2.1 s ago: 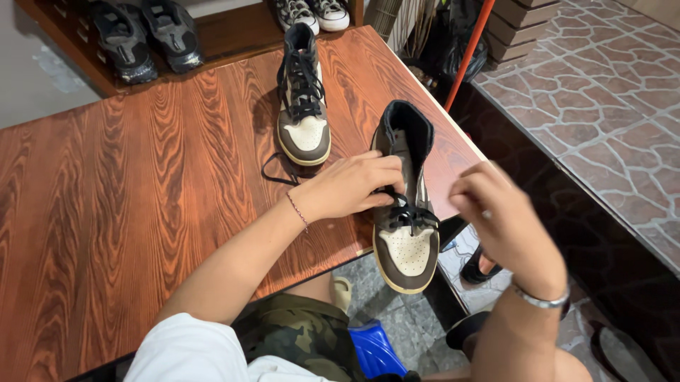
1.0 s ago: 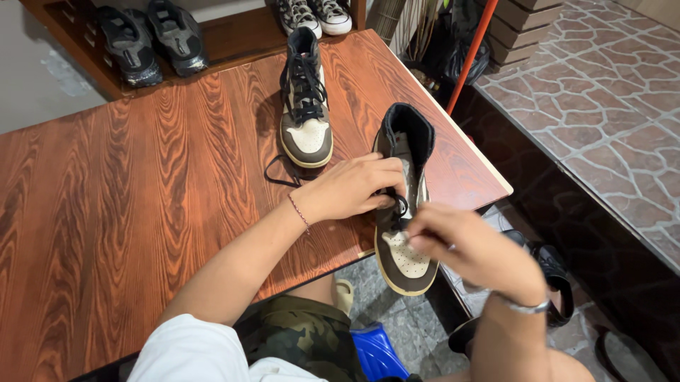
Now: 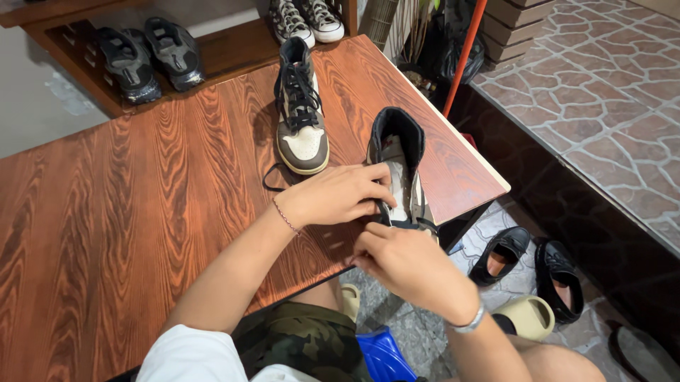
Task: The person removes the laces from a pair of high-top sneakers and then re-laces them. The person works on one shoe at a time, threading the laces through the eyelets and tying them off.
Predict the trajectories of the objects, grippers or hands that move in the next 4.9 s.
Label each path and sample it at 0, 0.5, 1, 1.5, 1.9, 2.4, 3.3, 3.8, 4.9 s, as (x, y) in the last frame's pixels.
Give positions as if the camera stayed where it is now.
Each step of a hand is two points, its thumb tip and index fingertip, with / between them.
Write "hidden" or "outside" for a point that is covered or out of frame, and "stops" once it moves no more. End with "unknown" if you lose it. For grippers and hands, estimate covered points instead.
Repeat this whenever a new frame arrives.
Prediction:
black shoelace: (391, 221) (392, 222) (392, 222) (365, 195) (401, 224) (316, 192) (394, 226) (312, 195) (311, 196)
left hand: (374, 214)/(386, 206) (375, 212)/(380, 206) (375, 212)/(384, 206) (331, 163)/(344, 166) (386, 195)/(392, 188) (409, 222)/(403, 216) (385, 200)/(376, 188) (405, 208)/(417, 197) (404, 213)/(403, 206)
right hand: (359, 264)/(368, 255) (351, 257)/(363, 251) (383, 303)/(389, 294) (473, 219)/(480, 197) (426, 227)/(431, 216) (429, 217)/(413, 191) (425, 213)/(415, 194) stops

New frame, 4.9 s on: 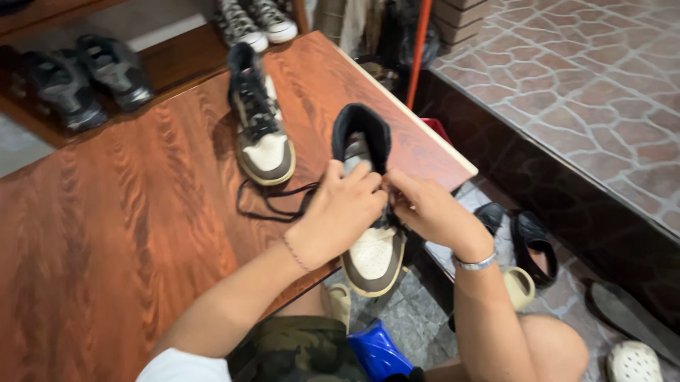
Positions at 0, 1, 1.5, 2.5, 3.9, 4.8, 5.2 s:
brown and cream high-top sneaker: (369, 202) (385, 191) (384, 192) (386, 188) (383, 188) (378, 187) (375, 190)
black shoelace: (280, 204) (301, 193) (352, 191) (349, 197) (341, 198) (358, 213) (365, 216)
left hand: (377, 207)/(375, 201) (380, 208)/(393, 181) (339, 148)/(344, 136) (336, 158)/(327, 156) (320, 177)/(324, 172) (362, 203)/(363, 196) (361, 207)/(366, 201)
right hand: (397, 208)/(386, 189) (398, 214)/(390, 189) (396, 214)/(390, 190) (401, 219)/(394, 187) (402, 217)/(394, 190) (374, 227)/(374, 214) (378, 231)/(381, 221)

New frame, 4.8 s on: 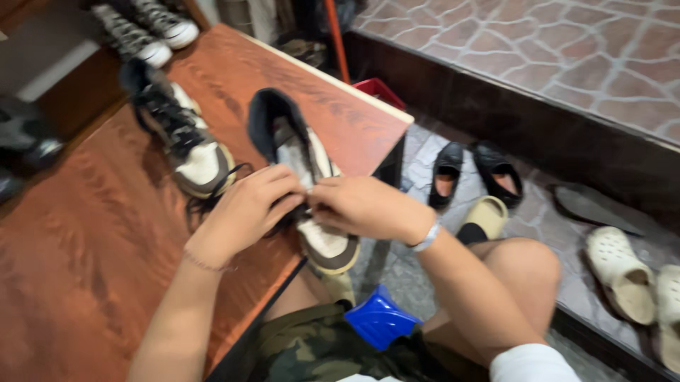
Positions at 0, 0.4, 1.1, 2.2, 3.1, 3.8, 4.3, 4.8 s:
brown and cream high-top sneaker: (306, 180) (306, 184) (304, 184) (295, 179) (333, 152) (344, 154) (342, 149) (346, 155)
black shoelace: (297, 212) (307, 213) (301, 216) (289, 207) (368, 183) (364, 183) (368, 186) (368, 187)
left hand: (298, 201)/(297, 193) (299, 206)/(302, 197) (286, 213)/(290, 205) (286, 205)/(287, 195) (347, 181)/(345, 173) (353, 185)/(351, 174) stops
right hand: (319, 221)/(315, 208) (324, 224)/(326, 213) (318, 208)/(317, 197) (311, 233)/(317, 220) (430, 147)/(436, 148) (429, 154)/(429, 148) (381, 192)/(383, 174) (455, 138)/(460, 133)

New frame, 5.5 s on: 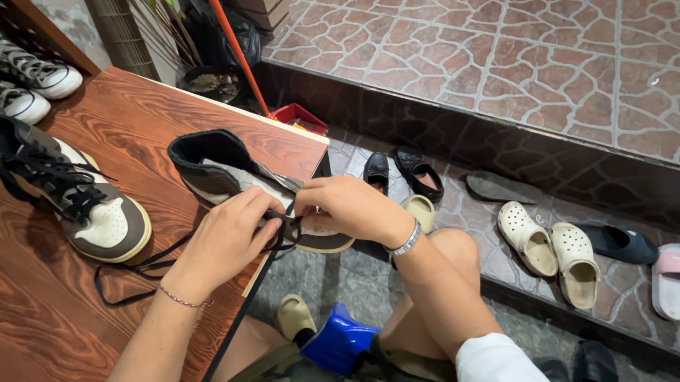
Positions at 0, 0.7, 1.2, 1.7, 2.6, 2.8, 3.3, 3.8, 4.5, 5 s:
brown and cream high-top sneaker: (257, 189) (261, 195) (256, 196) (263, 197) (274, 196) (269, 198) (265, 211) (273, 216) stops
black shoelace: (287, 225) (296, 219) (286, 226) (297, 226) (165, 272) (164, 274) (257, 221) (173, 276) (256, 214) (171, 285)
left hand: (278, 224)/(276, 212) (274, 226)/(272, 214) (275, 228)/(273, 214) (277, 227)/(273, 215) (302, 206)/(289, 203) (301, 205)/(293, 201) (247, 218)/(234, 213) (308, 214)/(292, 178) (222, 209)/(220, 199) (293, 214)/(283, 212)
right hand: (306, 229)/(305, 215) (387, 129)/(391, 121) (305, 232)/(309, 221) (383, 207)/(390, 202) (328, 195)/(326, 174) (307, 213)/(297, 191) (304, 210)/(301, 197) (306, 213)/(303, 198) stops

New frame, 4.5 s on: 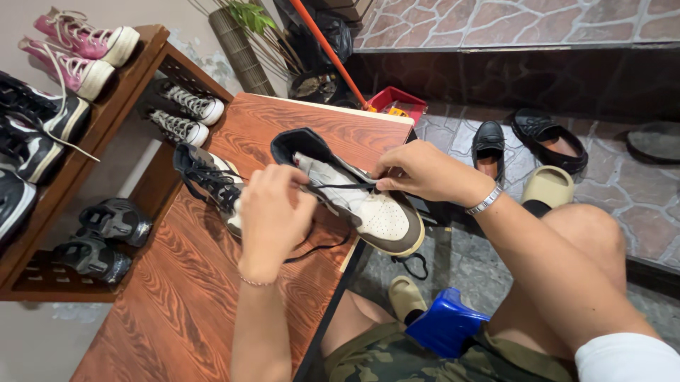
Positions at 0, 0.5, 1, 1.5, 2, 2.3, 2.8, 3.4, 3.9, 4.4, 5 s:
brown and cream high-top sneaker: (346, 193) (350, 193) (346, 193) (337, 194) (332, 194) (330, 192) (337, 190) (331, 191) (329, 186) (333, 187) (331, 193)
black shoelace: (331, 191) (273, 248) (316, 199) (272, 243) (286, 217) (261, 246) (262, 247) (279, 200) (267, 242) (267, 243) (283, 227)
left hand: (304, 188)/(301, 180) (365, 190)/(355, 188) (275, 175)/(266, 156) (363, 188)/(358, 180) (229, 171)/(228, 166) (358, 189)/(347, 182) (342, 181)/(336, 181) (179, 174)/(176, 181) (353, 189)/(360, 192) (352, 200)/(343, 195) (252, 211)/(235, 209)

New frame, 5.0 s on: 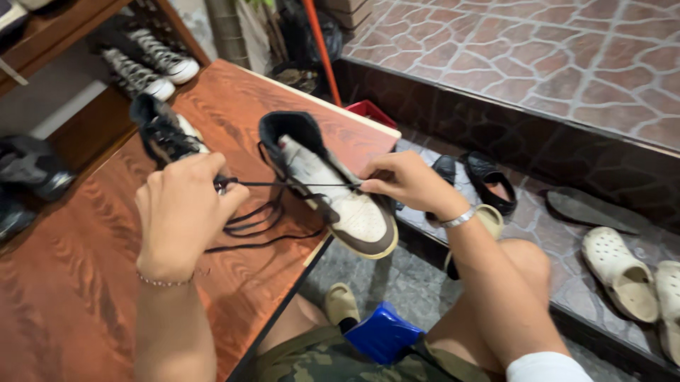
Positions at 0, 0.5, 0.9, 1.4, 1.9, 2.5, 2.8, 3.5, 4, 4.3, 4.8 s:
brown and cream high-top sneaker: (329, 186) (324, 187) (317, 190) (317, 190) (311, 183) (272, 197) (293, 186) (294, 186) (297, 187) (301, 184) (303, 184)
black shoelace: (266, 210) (255, 209) (250, 231) (299, 259) (311, 253) (267, 260) (318, 193) (287, 228) (330, 185) (320, 191) (327, 186)
left hand: (241, 184)/(221, 177) (190, 180)/(175, 177) (208, 208)/(208, 205) (321, 197)/(321, 182) (320, 199)/(311, 195) (291, 169)/(282, 169) (303, 197)/(295, 182) (299, 198)/(294, 190) stops
right hand: (364, 188)/(364, 180) (367, 183)/(368, 183) (358, 189)/(354, 178) outside outside (319, 201)/(321, 197) (382, 131)/(373, 133) (337, 199)/(320, 189) (452, 108)/(453, 109) (389, 146)/(383, 134) (392, 136)/(397, 133)

